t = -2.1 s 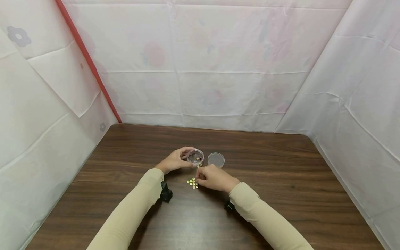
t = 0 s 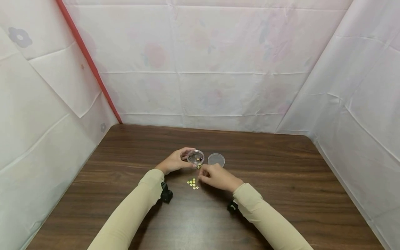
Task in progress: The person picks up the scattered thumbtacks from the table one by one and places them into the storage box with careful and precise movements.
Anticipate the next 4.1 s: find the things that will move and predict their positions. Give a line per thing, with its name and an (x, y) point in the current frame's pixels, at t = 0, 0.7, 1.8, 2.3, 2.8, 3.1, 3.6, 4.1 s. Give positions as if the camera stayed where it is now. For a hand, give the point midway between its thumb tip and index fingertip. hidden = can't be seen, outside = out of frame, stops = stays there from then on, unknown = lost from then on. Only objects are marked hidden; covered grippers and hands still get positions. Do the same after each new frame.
gold thumbtack: (199, 180) (203, 159) (199, 156) hidden hidden hidden hidden hidden
right hand: (194, 178) (197, 161) (194, 157) (194, 157) (194, 158) (193, 162) (193, 176) unknown

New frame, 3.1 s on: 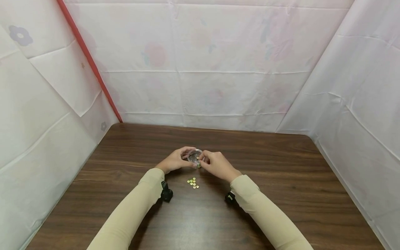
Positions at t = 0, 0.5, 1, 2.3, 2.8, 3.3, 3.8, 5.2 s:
gold thumbtack: (198, 187) (198, 187) (198, 187) (197, 185) (198, 170) (201, 162) (199, 156) hidden
right hand: (194, 162) (193, 175) unknown

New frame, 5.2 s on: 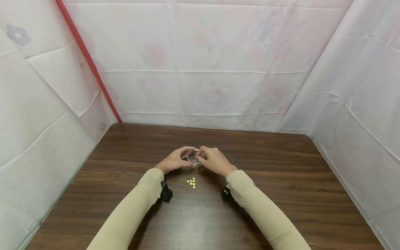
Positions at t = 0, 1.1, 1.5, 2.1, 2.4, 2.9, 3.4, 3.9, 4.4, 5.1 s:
gold thumbtack: (194, 178) (194, 178) (194, 178) (193, 178) (194, 178) (194, 177) (196, 174) (199, 162) (198, 157) (197, 155)
right hand: (192, 157) (187, 177) (187, 178) (188, 177) (189, 176) (189, 175) (190, 174) (193, 163) (193, 158) (192, 157)

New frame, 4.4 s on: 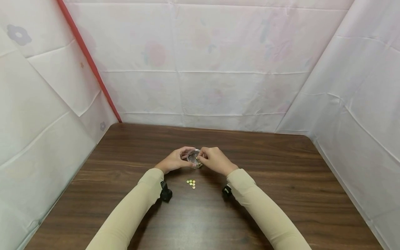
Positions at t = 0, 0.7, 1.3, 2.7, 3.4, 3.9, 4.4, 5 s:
right hand: (193, 158) (191, 157) (193, 156) (188, 180) (189, 182) (189, 181) (190, 179) (189, 177)

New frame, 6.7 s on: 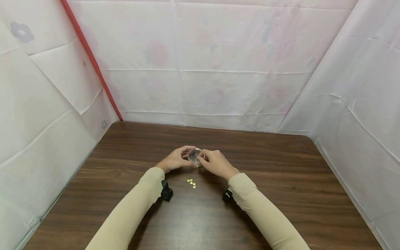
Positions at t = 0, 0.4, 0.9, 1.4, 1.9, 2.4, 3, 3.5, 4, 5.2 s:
gold thumbtack: (194, 187) (194, 187) (194, 187) (194, 187) (194, 187) (194, 187) (195, 187) (195, 184) (196, 165) (196, 159)
right hand: (192, 160) (192, 163) (190, 174) (189, 186) (189, 188) unknown

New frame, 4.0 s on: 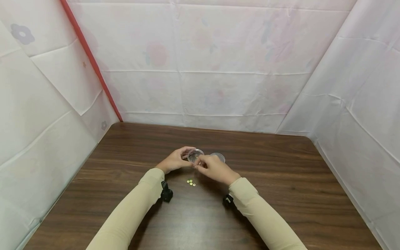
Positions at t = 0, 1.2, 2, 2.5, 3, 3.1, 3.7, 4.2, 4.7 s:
gold thumbtack: (194, 185) (194, 185) (194, 185) (194, 185) (194, 185) (194, 185) (194, 184) (194, 183) (196, 169)
right hand: (190, 168) (189, 161) (189, 170) (188, 184) (188, 186) (188, 186) (190, 185) (191, 183) (191, 170)

